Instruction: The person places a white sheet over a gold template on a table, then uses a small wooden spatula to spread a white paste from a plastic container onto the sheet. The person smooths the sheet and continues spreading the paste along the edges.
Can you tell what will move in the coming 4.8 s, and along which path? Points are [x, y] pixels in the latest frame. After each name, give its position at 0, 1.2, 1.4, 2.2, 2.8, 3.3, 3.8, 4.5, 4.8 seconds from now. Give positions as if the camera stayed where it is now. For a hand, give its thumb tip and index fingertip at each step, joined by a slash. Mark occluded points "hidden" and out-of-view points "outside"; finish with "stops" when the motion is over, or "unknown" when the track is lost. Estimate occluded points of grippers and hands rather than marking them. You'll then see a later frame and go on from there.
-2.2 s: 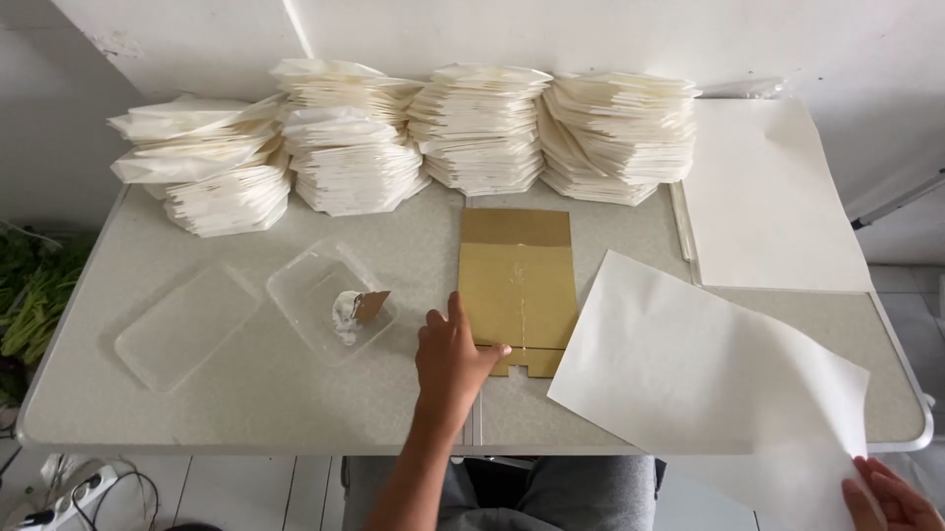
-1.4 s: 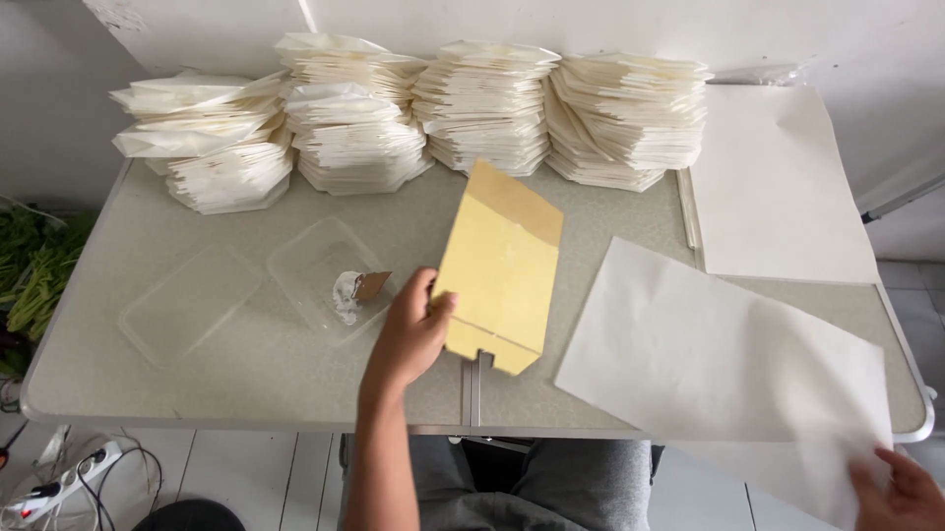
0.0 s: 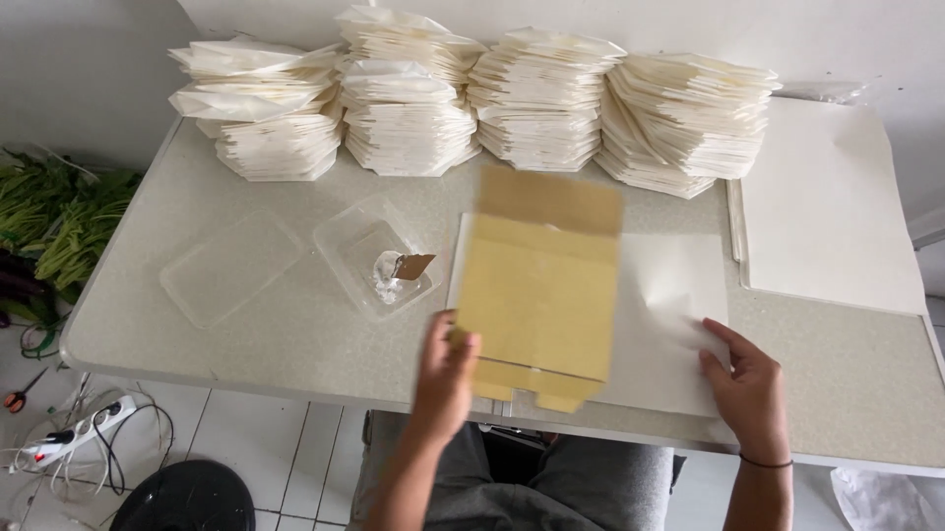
gold cardboard template: [539, 288] [567, 280] [566, 280] [574, 272] [575, 266] stops
white paper sheet: [628, 317] [657, 291] [657, 291] [662, 287] [662, 281] stops
left hand: [473, 337]/[474, 322] [502, 337]/[495, 292] [499, 336]/[492, 294] [498, 338]/[490, 295] [493, 338]/[485, 296] [492, 340]/[487, 299] [499, 327]/[505, 292] [502, 328]/[505, 291] [506, 332]/[506, 295]
right hand: [707, 355]/[705, 324] [614, 367]/[594, 328] [615, 364]/[596, 330] [616, 353]/[595, 326] [616, 345]/[593, 323] [610, 343]/[582, 320] [615, 341]/[586, 321] stops

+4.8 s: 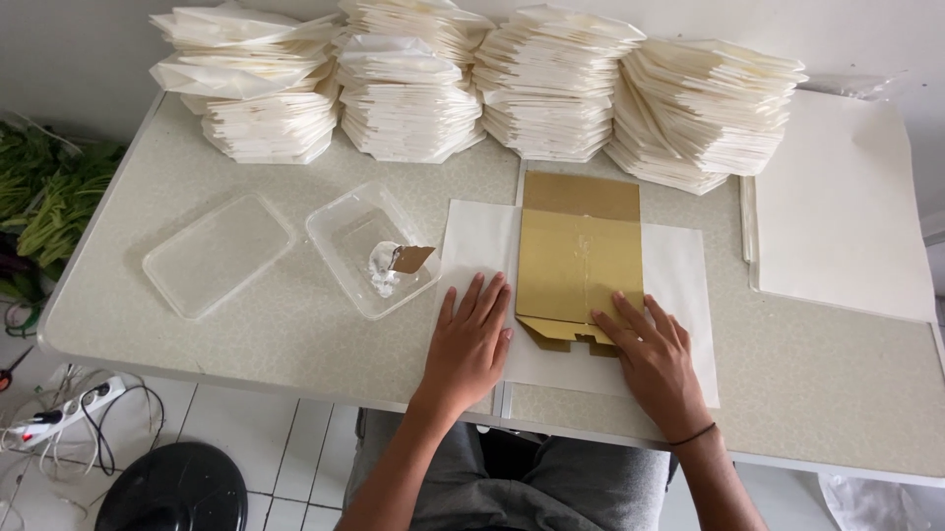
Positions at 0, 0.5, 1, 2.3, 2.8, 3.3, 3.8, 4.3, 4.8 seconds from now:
gold cardboard template: [580, 258] [588, 257] [596, 265] [589, 266] [579, 265] [584, 267] [611, 265] stops
white paper sheet: [670, 280] [670, 280] [669, 283] [666, 276] [667, 277] [667, 277] [667, 277] [499, 292] [564, 300]
left hand: [509, 331]/[509, 291] [511, 330]/[510, 290] [487, 341]/[453, 299] [486, 342]/[461, 305] [488, 342]/[461, 305] [488, 338]/[464, 300] [491, 335]/[453, 299] [481, 337]/[472, 301] [575, 356]/[579, 358]
right hand: [621, 341]/[594, 317] [618, 342]/[594, 317] [599, 359]/[591, 319] [595, 356]/[619, 293] [597, 354]/[597, 299] [600, 354]/[603, 301] [601, 354]/[606, 300] [601, 364]/[602, 311] [607, 357]/[596, 316]

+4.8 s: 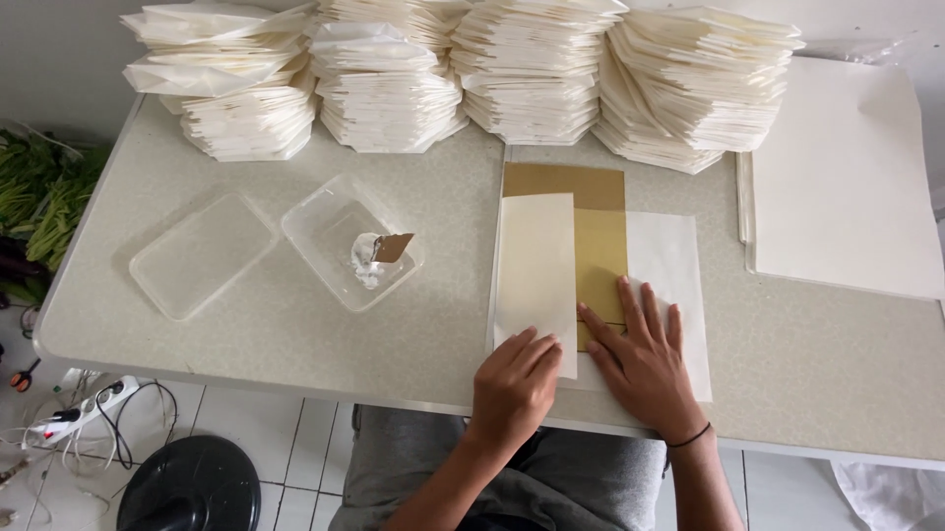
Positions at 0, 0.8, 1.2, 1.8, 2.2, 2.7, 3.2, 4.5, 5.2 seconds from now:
left hand: [555, 347]/[559, 348] [560, 375]/[569, 363] [540, 369]/[550, 361] [535, 314]/[537, 264] [523, 277]/[511, 227] [517, 265]/[510, 223] [534, 279]/[539, 237] [569, 332]/[578, 285] [514, 245]/[522, 205]
right hand: [592, 346]/[581, 305] [565, 339]/[551, 298] [564, 343]/[554, 301] [571, 338]/[555, 308] [572, 339]/[555, 308] [570, 339]/[564, 298] [568, 339]/[557, 297] [562, 316]/[555, 264] [556, 301]/[560, 271]

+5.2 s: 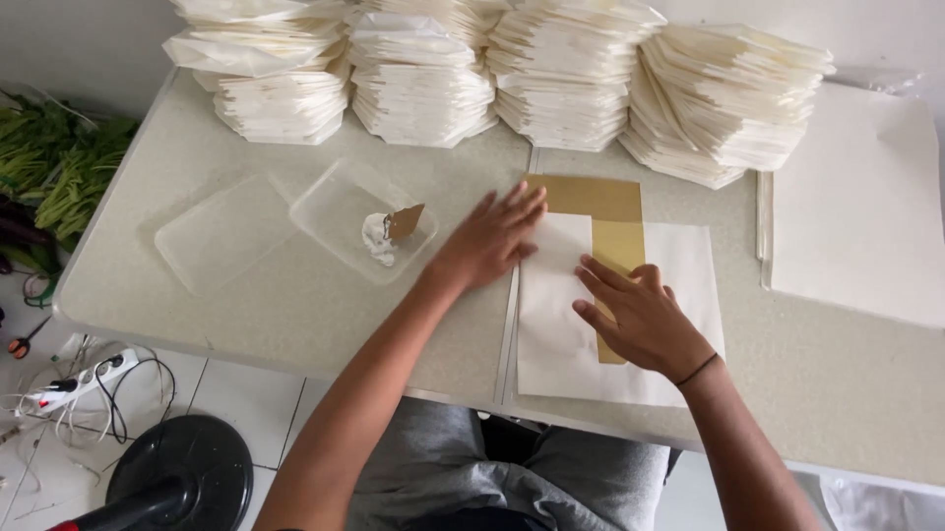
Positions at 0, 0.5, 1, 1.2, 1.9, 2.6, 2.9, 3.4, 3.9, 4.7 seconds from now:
gold cardboard template: [604, 249] [604, 249] [604, 249] [604, 249] [599, 256] [575, 199] stops
left hand: [540, 247]/[549, 209] [544, 319]/[566, 280] [532, 406]/[560, 354] [524, 450]/[565, 395] [550, 294]/[569, 257] [543, 300]/[563, 268] [545, 300]/[569, 268] [547, 301]/[562, 259] [547, 299]/[570, 270] [550, 303]/[567, 257]
right hand: [579, 304]/[581, 276] [580, 308]/[578, 276] [579, 306]/[578, 276] [577, 308]/[577, 277] [560, 314]/[563, 279] [670, 329]/[715, 293] [610, 317]/[612, 320] [588, 330]/[583, 345] [552, 339]/[565, 346] [576, 283]/[583, 240]

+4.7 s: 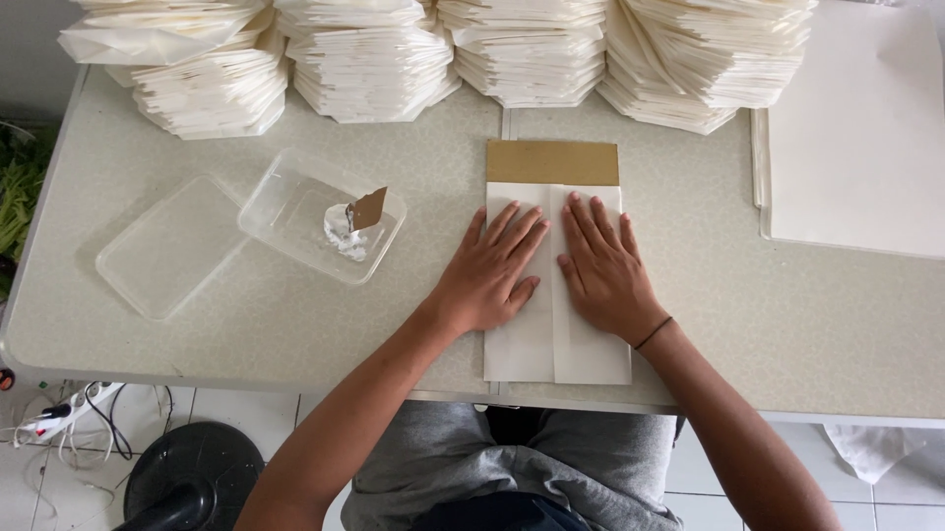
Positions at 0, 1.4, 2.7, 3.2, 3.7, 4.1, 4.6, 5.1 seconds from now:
white paper sheet: [554, 283] [554, 283] [553, 283] [511, 312] stops
small brown spatula: [368, 209] [368, 209] [368, 209] [368, 209] [367, 219] [392, 235] [408, 233] [396, 246]
clear plastic paste container: [322, 215] [322, 215] [322, 215] [322, 215] [322, 215] [369, 241] [377, 241] [377, 241]
left hand: [535, 282]/[548, 230] [531, 288]/[553, 242] [527, 277]/[533, 235] [532, 275]/[535, 229] [521, 262]/[530, 237] [541, 286]/[551, 252] [466, 397]/[482, 397] [330, 324]/[323, 301]
right hand: [560, 256]/[563, 208] [562, 336]/[583, 277] [635, 342]/[653, 296] [510, 297]/[509, 269] [381, 216]/[372, 217] [396, 228]/[392, 231] [404, 244]/[396, 228] [385, 258]/[383, 253]

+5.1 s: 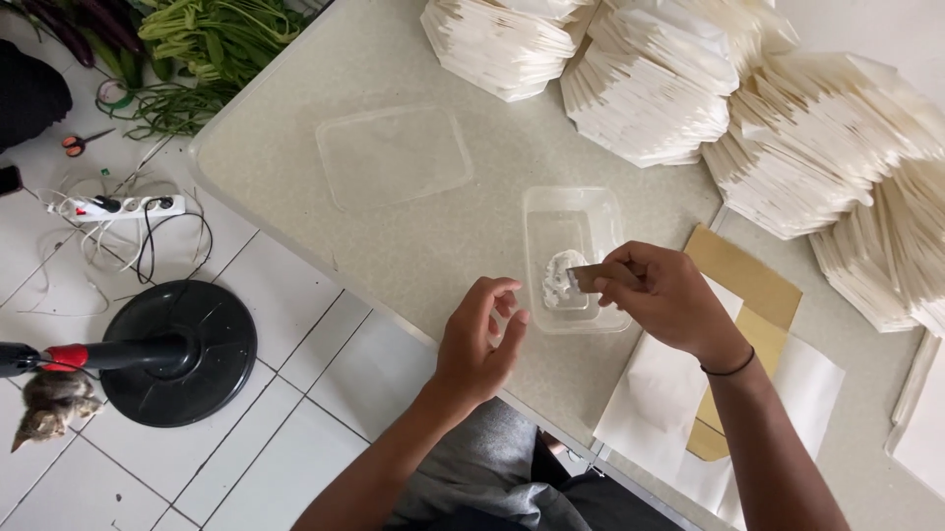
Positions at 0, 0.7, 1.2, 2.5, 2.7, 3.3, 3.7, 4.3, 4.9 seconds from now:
small brown spatula: [601, 276] [604, 280] [598, 273] [572, 275] [580, 272] [608, 267] [596, 267] [789, 320] [763, 329]
left hand: [524, 313]/[518, 287] [539, 323]/[522, 283] [544, 327]/[522, 272] [544, 327]/[522, 266] [544, 327]/[522, 266] [545, 327]/[521, 265] [546, 328]/[522, 266] [601, 404]/[624, 387] [705, 343]/[712, 294]
right hand: [602, 285]/[595, 278] [599, 294]/[590, 278] [598, 280]/[597, 268] [567, 282]/[550, 266] [571, 280]/[558, 261] [595, 274]/[584, 251] [579, 277]/[577, 251] [797, 328]/[802, 325] [771, 333]/[762, 323]

